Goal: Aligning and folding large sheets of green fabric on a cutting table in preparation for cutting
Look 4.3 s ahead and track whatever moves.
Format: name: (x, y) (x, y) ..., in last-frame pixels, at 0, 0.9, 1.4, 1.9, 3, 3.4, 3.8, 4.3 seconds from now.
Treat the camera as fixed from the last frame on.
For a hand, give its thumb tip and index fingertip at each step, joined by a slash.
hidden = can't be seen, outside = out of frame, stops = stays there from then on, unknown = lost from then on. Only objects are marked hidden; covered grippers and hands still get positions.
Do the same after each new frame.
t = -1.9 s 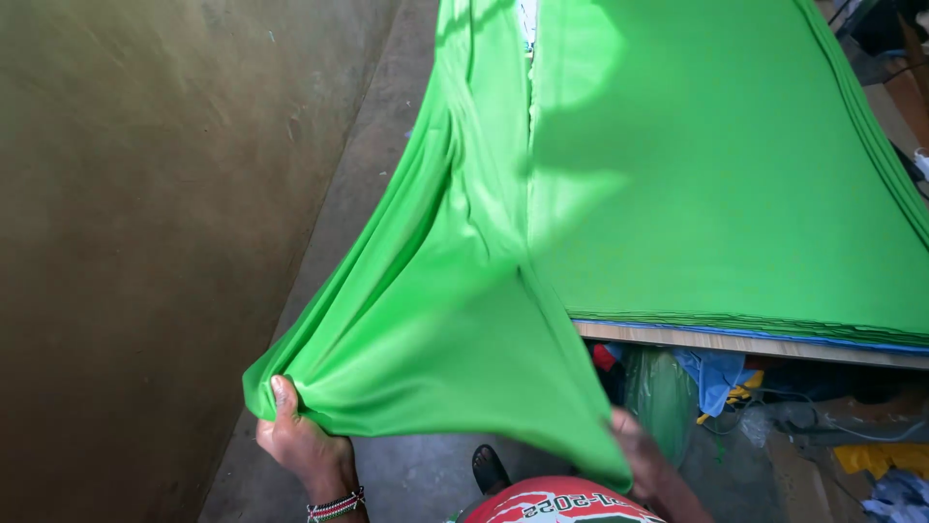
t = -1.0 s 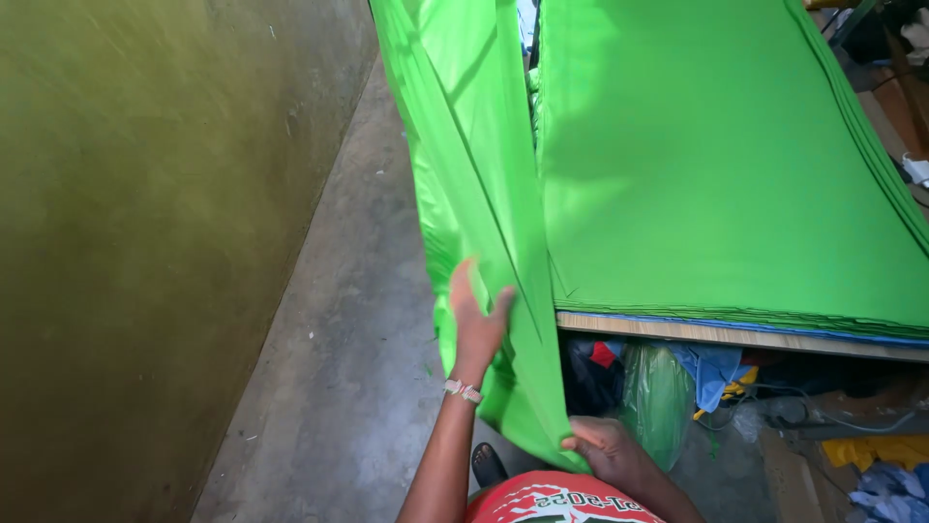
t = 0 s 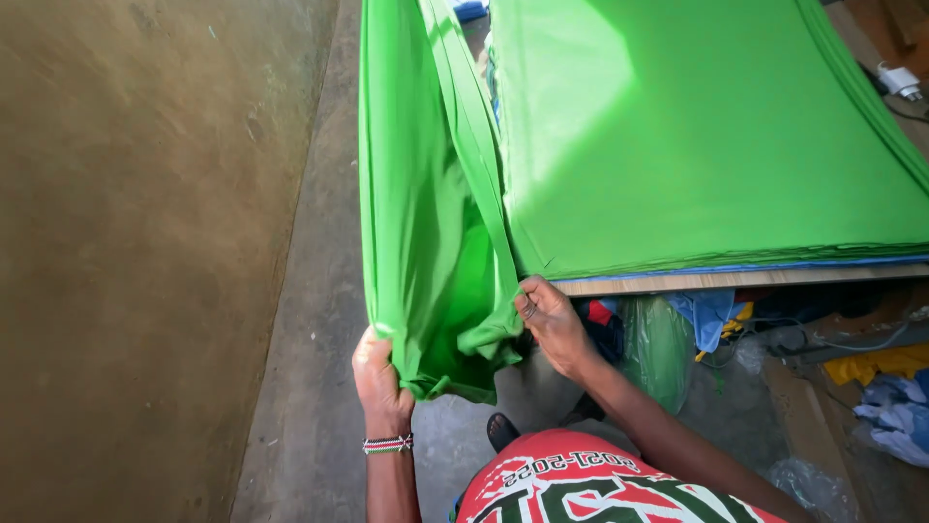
large green fabric sheet: (433, 203) (436, 193) (416, 189) (361, 223) (386, 214) (383, 225) (376, 234) (368, 226)
left hand: (409, 347)/(411, 328) (454, 275)/(459, 277) (429, 263)/(429, 265) (332, 337)/(329, 322) (402, 326)/(405, 324) (390, 336)/(400, 328) (380, 346)/(393, 333) (381, 348)/(380, 338)
right hand: (515, 304)/(516, 301) (464, 334)/(473, 294) (468, 355)/(470, 351) (442, 358)/(441, 336) (405, 339)/(411, 334) (400, 355)/(402, 350) (390, 359)/(381, 361) (374, 371)/(379, 381)

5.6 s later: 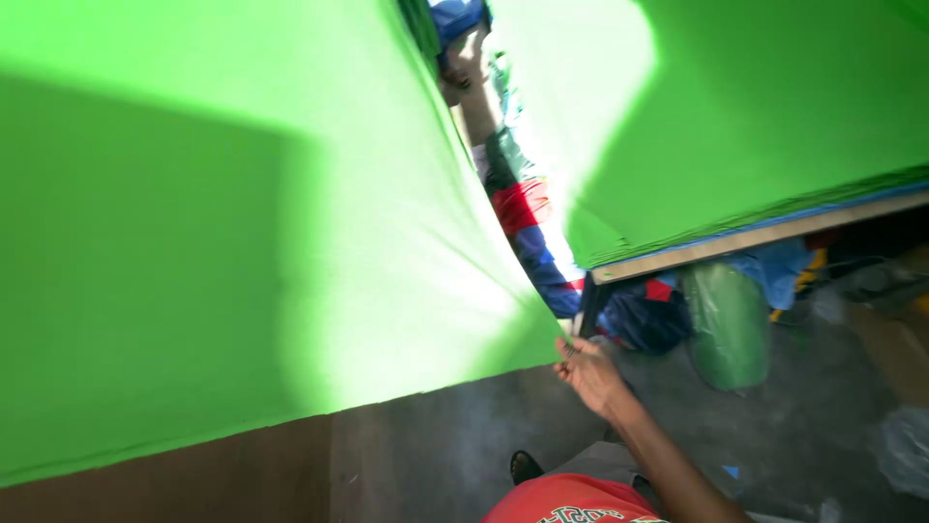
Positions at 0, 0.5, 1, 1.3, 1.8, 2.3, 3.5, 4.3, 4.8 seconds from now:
large green fabric sheet: (254, 225) (451, 137) (669, 33) (744, 5) (729, 48) (722, 56) (736, 92) (676, 129) (709, 68)
right hand: (560, 339)/(557, 346) (839, 152)/(834, 141) outside outside outside outside outside outside outside

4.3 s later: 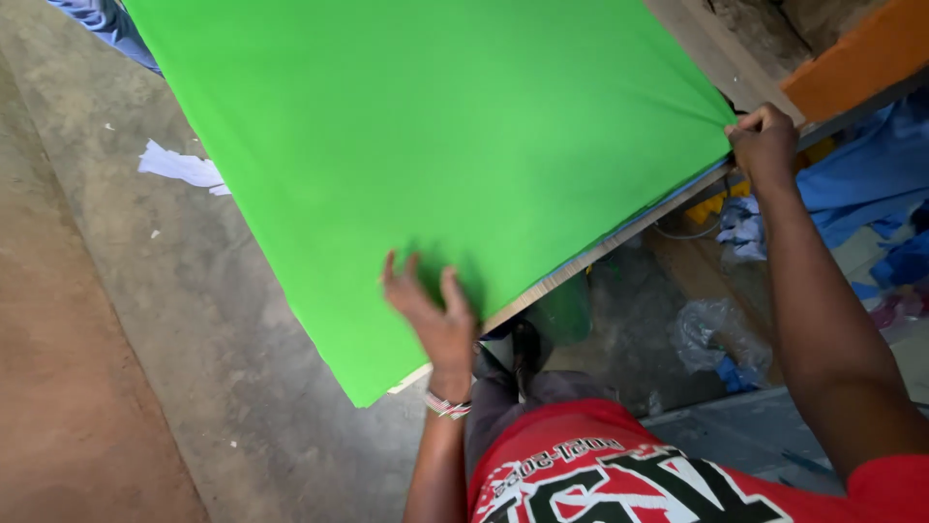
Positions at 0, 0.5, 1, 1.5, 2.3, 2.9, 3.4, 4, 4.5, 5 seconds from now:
large green fabric sheet: (428, 153) (421, 112) (477, 33) (508, 6) outside outside outside outside outside outside
left hand: (448, 273)/(419, 259) (543, 249)/(505, 206) (694, 70)/(660, 80) (720, 59)/(693, 65) (735, 40)/(706, 63) (725, 38)/(702, 54) (720, 36)/(699, 57) (719, 35)/(700, 54) (710, 40)/(695, 58) (705, 40)/(696, 65)
right hand: (727, 127)/(743, 130) (729, 126)/(740, 119) (698, 102)/(688, 75) outside/(632, 13) outside outside outside outside outside outside

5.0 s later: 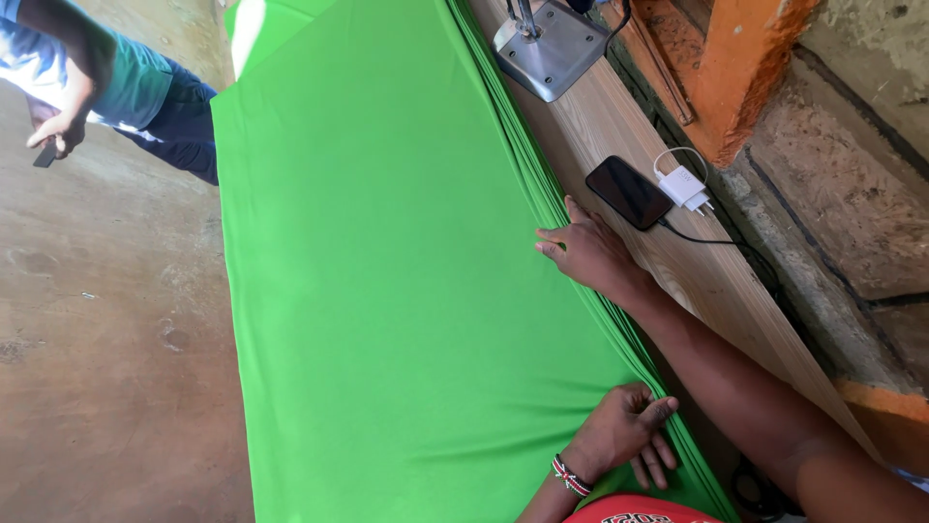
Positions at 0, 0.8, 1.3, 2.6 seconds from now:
large green fabric sheet: (406, 276) (411, 270) (408, 270) outside
left hand: (678, 400)/(660, 429) (678, 403)/(659, 432) (678, 396)/(661, 422) outside
right hand: (542, 246)/(539, 232) (524, 221)/(535, 177) (515, 191)/(534, 141) outside

